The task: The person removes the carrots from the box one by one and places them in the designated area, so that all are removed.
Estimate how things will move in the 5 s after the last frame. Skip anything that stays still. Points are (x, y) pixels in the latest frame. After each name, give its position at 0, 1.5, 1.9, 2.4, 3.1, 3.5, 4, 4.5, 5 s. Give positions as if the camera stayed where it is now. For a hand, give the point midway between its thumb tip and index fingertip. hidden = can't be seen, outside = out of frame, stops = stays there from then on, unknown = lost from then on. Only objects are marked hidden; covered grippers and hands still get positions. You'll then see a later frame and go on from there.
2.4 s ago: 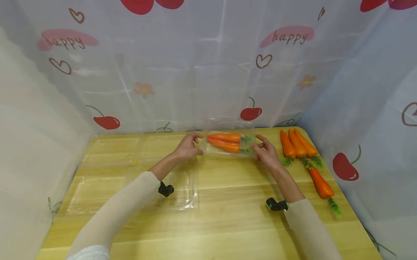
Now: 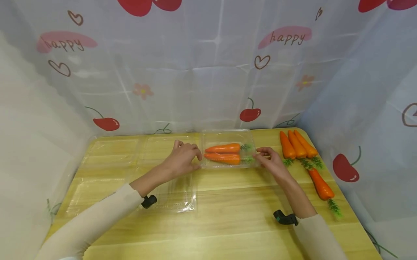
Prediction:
clear plastic clamshell box: (227, 150) (227, 156) (227, 158) (227, 161) (227, 162) (225, 158) (225, 161) (225, 167) (226, 168)
orange carrot with green top: (226, 148) (223, 155) (224, 159) (223, 166) (224, 173) (224, 174) (224, 177) (225, 181) (225, 181)
orange carrot with green top: (226, 158) (223, 166) (224, 170) (224, 177) (224, 185) (224, 186) (224, 191) (225, 194) (225, 194)
left hand: (203, 165) (200, 168) (199, 165) (197, 149) (197, 129) (197, 129) (196, 129) (196, 134) (198, 140)
right hand: (257, 152) (262, 163) (264, 156) (265, 144) (263, 127) (255, 130) (251, 134) (249, 139) (249, 143)

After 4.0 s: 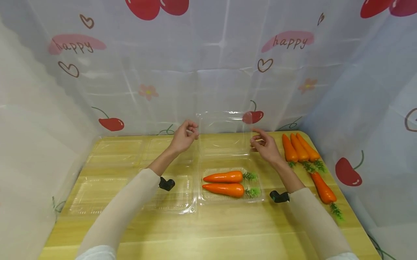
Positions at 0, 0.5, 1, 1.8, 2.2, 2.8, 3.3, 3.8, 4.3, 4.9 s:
orange carrot with green top: (227, 177) (227, 181) (227, 181) (227, 181) (227, 182) (228, 181) (243, 172) (280, 178) (311, 190) (311, 188)
left hand: (199, 130) (200, 135) (201, 140) (207, 179) (205, 187) stops
right hand: (253, 135) (251, 140) (251, 144) (241, 168) (233, 182) (232, 181) (248, 176) (283, 182) (312, 193) (315, 195)

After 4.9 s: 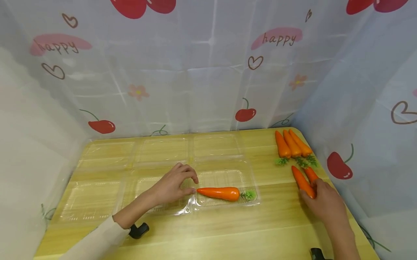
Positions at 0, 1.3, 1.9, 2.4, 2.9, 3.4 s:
orange carrot with green top: (223, 194) (222, 193) (222, 193) (240, 180) (278, 180) (292, 184)
right hand: (308, 190) (227, 192) (225, 193) (241, 183) (278, 183) (293, 187)

